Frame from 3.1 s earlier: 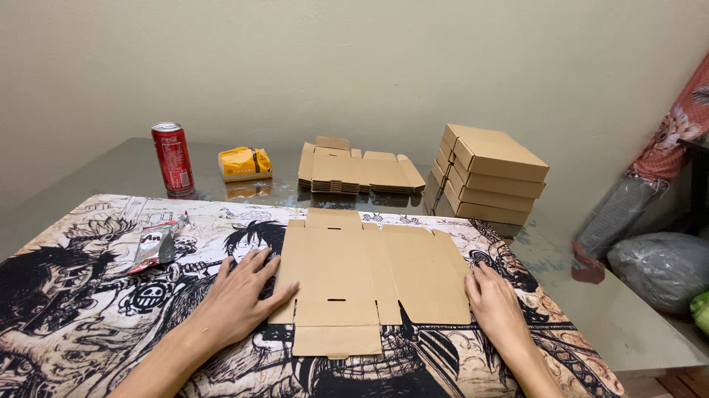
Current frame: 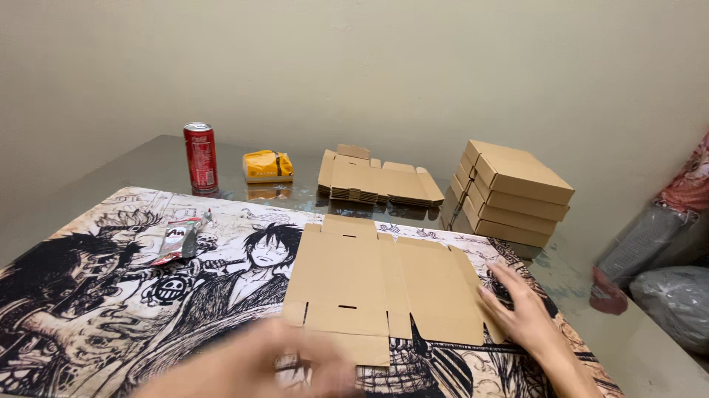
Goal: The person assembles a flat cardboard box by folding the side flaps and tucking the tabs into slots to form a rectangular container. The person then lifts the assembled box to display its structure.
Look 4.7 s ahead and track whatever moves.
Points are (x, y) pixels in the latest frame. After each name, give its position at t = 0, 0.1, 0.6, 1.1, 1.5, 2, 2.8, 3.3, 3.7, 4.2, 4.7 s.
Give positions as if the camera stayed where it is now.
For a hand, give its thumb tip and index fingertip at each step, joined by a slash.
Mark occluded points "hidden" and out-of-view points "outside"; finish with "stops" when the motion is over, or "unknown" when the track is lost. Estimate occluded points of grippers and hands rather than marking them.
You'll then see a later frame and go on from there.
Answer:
flat brown cardboard box blank: (390, 284) (390, 284) (378, 285) (377, 285) (372, 296) (373, 296) (374, 295) (372, 296) (372, 295) (375, 288) (404, 252)
right hand: (479, 297)/(484, 269) (465, 298)/(477, 266) (412, 302)/(428, 269) (404, 305)/(420, 271) (400, 311)/(416, 276) (410, 260)/(426, 251) (402, 268)/(425, 258) (428, 283)/(430, 263) (466, 289)/(471, 284) (472, 287)/(470, 282) (546, 258)/(518, 250)

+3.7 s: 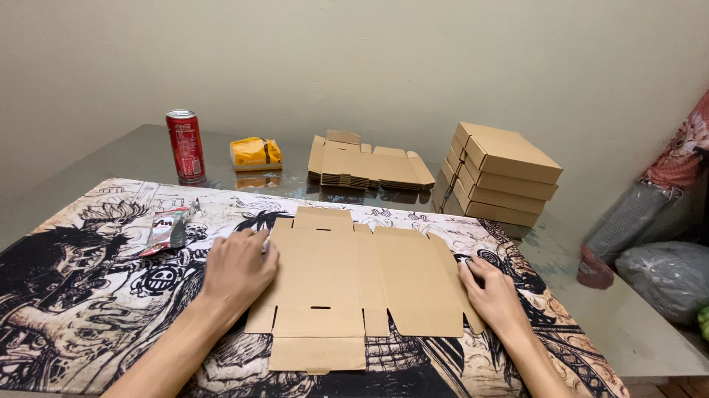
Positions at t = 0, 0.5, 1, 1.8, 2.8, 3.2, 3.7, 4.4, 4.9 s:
flat brown cardboard box blank: (368, 280) (370, 273) (398, 235) (413, 202) (367, 172) (370, 163) (378, 164) (373, 163) (369, 162)
left hand: (273, 253)/(270, 240) (280, 257)/(288, 235) (267, 264)/(299, 218) (266, 244)/(293, 220) (320, 267)/(317, 250) (314, 267)/(320, 255) (316, 269)/(311, 253) (312, 268)/(303, 254) (310, 267)/(300, 255)
right hand: (460, 271)/(466, 267) (466, 268)/(464, 264) (539, 237)/(511, 231) (587, 222)/(516, 205) (413, 283)/(434, 288) (424, 278)/(423, 269) (425, 277)/(430, 280) (420, 277)/(423, 271) (419, 275)/(422, 268)

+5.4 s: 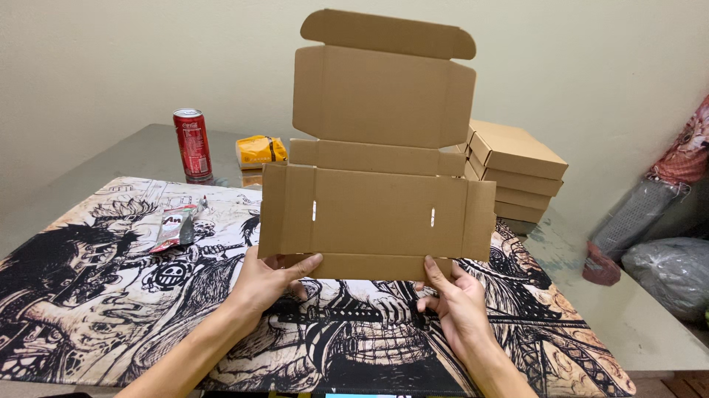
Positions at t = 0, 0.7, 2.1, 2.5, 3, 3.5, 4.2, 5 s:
right hand: (428, 269)/(428, 267) (430, 269)/(438, 266) (426, 270)/(448, 269) (423, 274)/(423, 273) (422, 271)/(434, 269) (423, 271)/(424, 269) (420, 272)/(426, 262) (422, 268)/(456, 269)

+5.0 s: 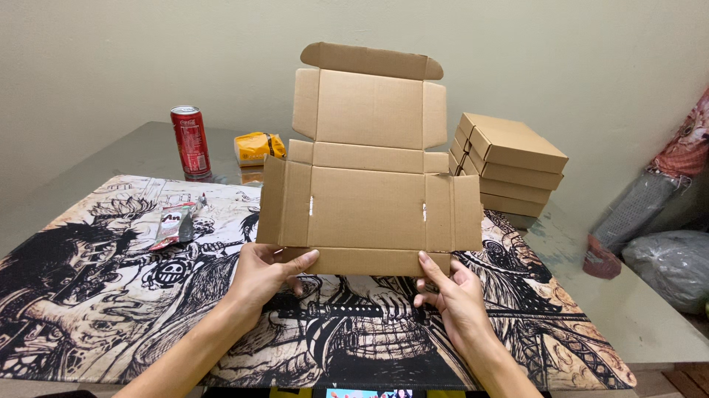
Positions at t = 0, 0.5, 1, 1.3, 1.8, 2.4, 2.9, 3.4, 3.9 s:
flat brown cardboard box blank: (369, 158) (377, 157) (370, 155) (373, 156) (370, 156) (373, 153) (367, 159) (368, 170) (367, 175)
left hand: (318, 260)/(315, 257) (318, 260)/(313, 251) (316, 258)/(314, 252) (316, 257)/(314, 252) (320, 264)/(314, 260) (320, 258)/(315, 258) (314, 261)/(309, 260) (317, 262)/(317, 260) (316, 259)/(309, 243)
right hand: (422, 263)/(456, 264) (422, 269)/(422, 266) (422, 266)/(445, 264) (422, 267)/(422, 266) (423, 266)/(425, 264) (425, 266)/(434, 276) (424, 261)/(424, 268) (429, 260)/(430, 267) (429, 261)/(431, 267)

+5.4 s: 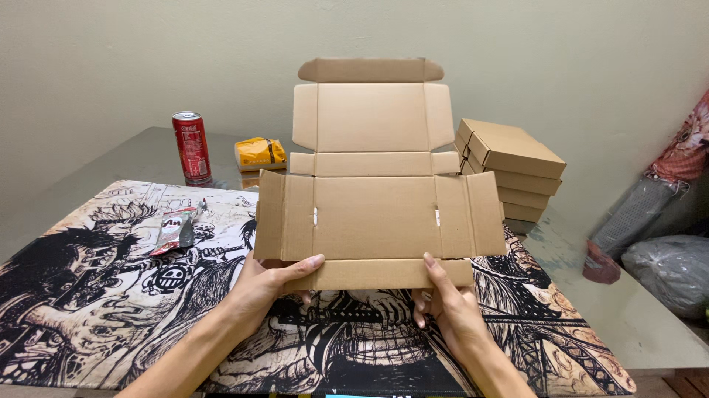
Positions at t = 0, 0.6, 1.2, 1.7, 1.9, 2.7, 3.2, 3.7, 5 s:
flat brown cardboard box blank: (373, 166) (372, 180) (378, 180) (384, 172) (389, 173) (397, 181) (400, 174) (399, 180) (406, 174)
left hand: (321, 267)/(314, 247) (323, 271)/(313, 245) (324, 268)/(319, 251) (326, 270)/(324, 259) (327, 270)/(324, 260) (335, 279)/(337, 271) (334, 279)/(335, 270) (337, 284)/(340, 271) (340, 287)/(345, 274)
right hand: (426, 266)/(424, 273) (430, 266)/(431, 274) (420, 271)/(414, 284) (430, 264)/(433, 270) (421, 269)/(425, 281) stops

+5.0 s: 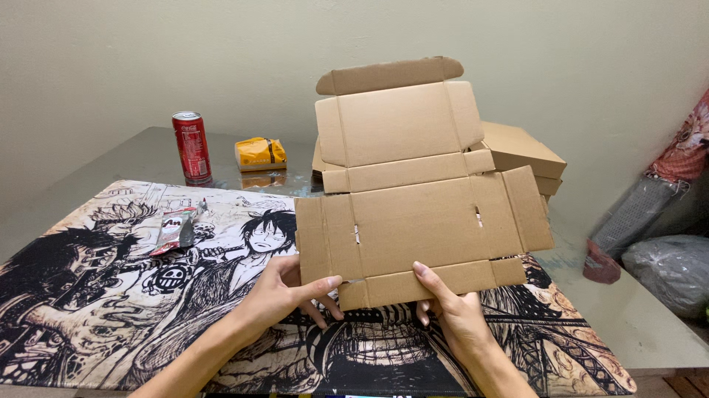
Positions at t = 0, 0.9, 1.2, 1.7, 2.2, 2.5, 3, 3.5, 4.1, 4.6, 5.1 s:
flat brown cardboard box blank: (407, 174) (408, 175) (402, 182) (386, 177) (369, 183) (354, 190) (329, 212) (312, 204) (304, 196) (300, 217) (304, 210)
left hand: (341, 287)/(345, 273) (345, 293)/(349, 283) (331, 274)/(344, 270) (346, 298)/(351, 301) (321, 275)/(331, 259) (328, 276)/(329, 252) (333, 279)/(333, 291) (329, 271)/(339, 277) (326, 266)/(328, 258) (340, 282)/(329, 263) (338, 284)/(329, 262)
right hand: (417, 274)/(423, 279) (408, 281)/(408, 295) (409, 282)/(412, 292) (414, 277)/(419, 274) (407, 279)/(408, 286) (422, 267)/(419, 262) (417, 271)/(413, 260) (405, 282)/(399, 281) (419, 275)/(420, 290) (398, 286)/(394, 287) (394, 291)/(395, 303)

